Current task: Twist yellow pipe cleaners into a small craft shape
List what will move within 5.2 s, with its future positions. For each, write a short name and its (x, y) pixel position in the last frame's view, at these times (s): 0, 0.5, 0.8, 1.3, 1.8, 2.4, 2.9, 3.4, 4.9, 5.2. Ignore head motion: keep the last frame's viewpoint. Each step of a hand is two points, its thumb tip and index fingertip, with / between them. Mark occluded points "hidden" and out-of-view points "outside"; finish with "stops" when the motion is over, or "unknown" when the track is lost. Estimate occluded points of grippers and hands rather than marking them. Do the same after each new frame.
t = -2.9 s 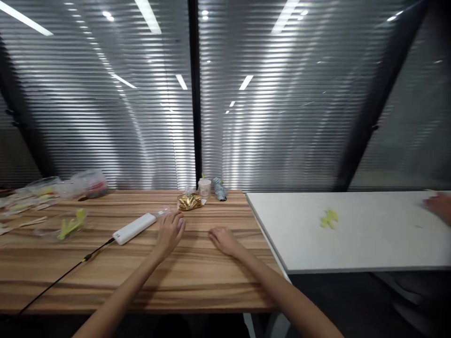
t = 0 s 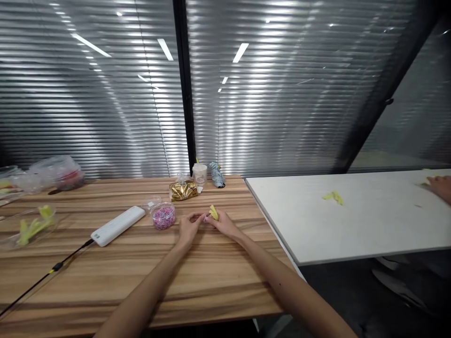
left hand: (206, 215)/(206, 214) (207, 216)/(207, 214) (206, 217)/(205, 214) (205, 216)/(205, 215) (205, 215)/(204, 213) (205, 216)/(205, 214) (204, 214)/(204, 213) (205, 215)/(207, 213) (204, 213)/(209, 217) (200, 212)/(205, 204)
right hand: (206, 218)/(206, 217) (207, 217)/(206, 217) (205, 220)/(205, 218) (206, 218)/(205, 218) (204, 217)/(205, 218) (205, 219)/(205, 221) (208, 215)/(209, 217) (206, 218)/(206, 218) (213, 213)/(212, 216) (209, 216)/(208, 220)

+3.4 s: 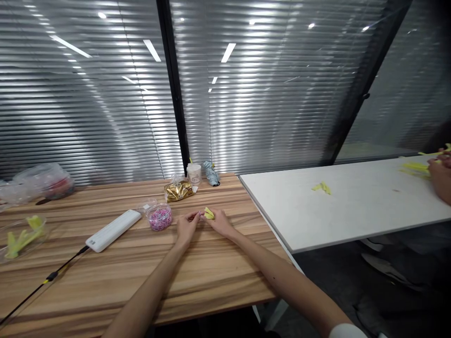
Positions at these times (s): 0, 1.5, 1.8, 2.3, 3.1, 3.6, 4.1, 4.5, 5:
left hand: (201, 214)/(203, 212) (199, 211)/(205, 216) (196, 211)/(200, 203) (204, 214)/(204, 208) (202, 214)/(201, 210) (200, 211)/(198, 209) stops

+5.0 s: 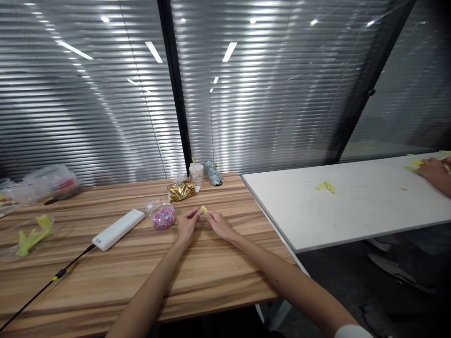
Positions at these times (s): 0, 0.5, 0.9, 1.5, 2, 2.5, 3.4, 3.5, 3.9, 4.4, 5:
folded yellow craft bundle: (204, 210) (203, 212) (203, 212) (202, 213) (202, 215) (203, 217) (216, 202) (221, 199) (217, 199) (201, 218) (206, 216)
small pink rubber band: (199, 211) (199, 212) (199, 211) hidden hidden hidden (210, 209) (214, 206) (210, 206) hidden hidden
left hand: (202, 211)/(201, 207) (202, 213)/(200, 207) (201, 212)/(200, 206) (204, 213)/(203, 206) (205, 215)/(204, 212) (206, 219)/(206, 217) (209, 213)/(211, 221) (210, 213)/(214, 215) (203, 210)/(204, 215) (198, 215)/(199, 216) (196, 209)/(200, 213)
right hand: (205, 211)/(203, 220) (205, 211)/(201, 218) (205, 212)/(202, 219) (205, 213)/(204, 221) (203, 217)/(199, 223) (208, 217)/(205, 219) (217, 202)/(214, 204) (221, 199)/(218, 201) (219, 199)/(215, 200) (207, 220)/(205, 221) (212, 218)/(210, 217)

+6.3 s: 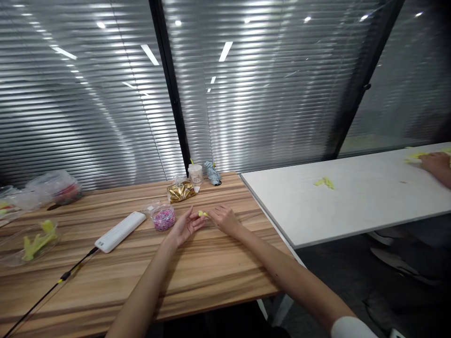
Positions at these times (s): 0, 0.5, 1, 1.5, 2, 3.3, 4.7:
folded yellow craft bundle: (203, 214) (206, 209) (215, 201) (203, 214) stops
left hand: (193, 208)/(199, 213) (195, 207)/(200, 209) (192, 208)/(194, 210) (203, 217)/(203, 210) (201, 214)/(199, 207) (200, 213)/(198, 211) (198, 210)/(199, 211)
right hand: (209, 216)/(210, 217) (210, 213)/(210, 215) (216, 204)/(215, 209) (206, 219)/(203, 214) stops

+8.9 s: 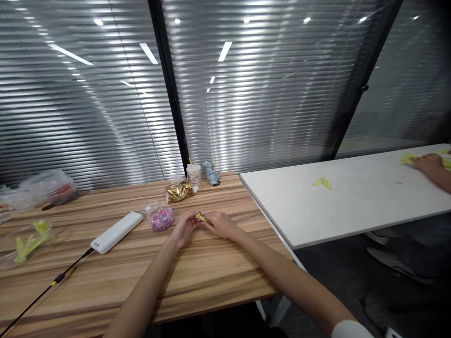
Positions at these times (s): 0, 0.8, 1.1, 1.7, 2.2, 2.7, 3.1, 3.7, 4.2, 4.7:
right hand: (204, 223)/(201, 219) (203, 224)/(201, 219) (203, 224)/(200, 218) (203, 224)/(201, 219) (204, 224)/(201, 219) (204, 223)/(203, 220) (204, 224)/(203, 221) (205, 220)/(203, 219) (205, 213)/(203, 211) (210, 205)/(210, 207)

